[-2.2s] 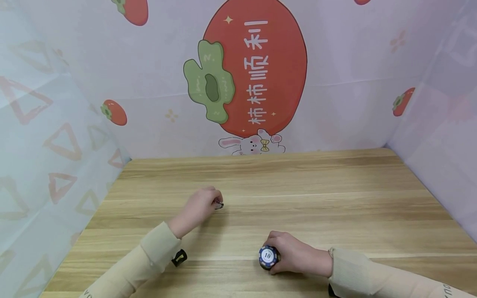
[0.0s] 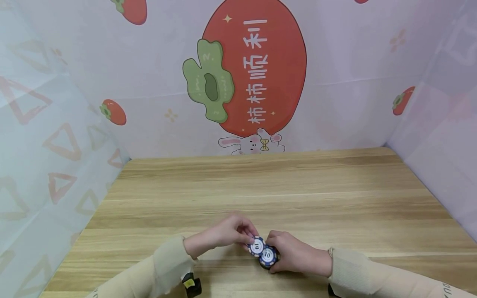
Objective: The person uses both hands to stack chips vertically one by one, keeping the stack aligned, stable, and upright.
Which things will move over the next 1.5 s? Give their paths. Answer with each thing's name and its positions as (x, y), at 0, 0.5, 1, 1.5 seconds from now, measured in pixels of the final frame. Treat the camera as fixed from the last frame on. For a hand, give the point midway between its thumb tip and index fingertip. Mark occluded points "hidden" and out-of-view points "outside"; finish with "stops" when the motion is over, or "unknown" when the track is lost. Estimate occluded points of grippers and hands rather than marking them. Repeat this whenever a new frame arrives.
blue and white poker chip: (256, 246) (261, 252) (266, 255) (267, 256)
left hand: (252, 243) (255, 250) (259, 251) (260, 251)

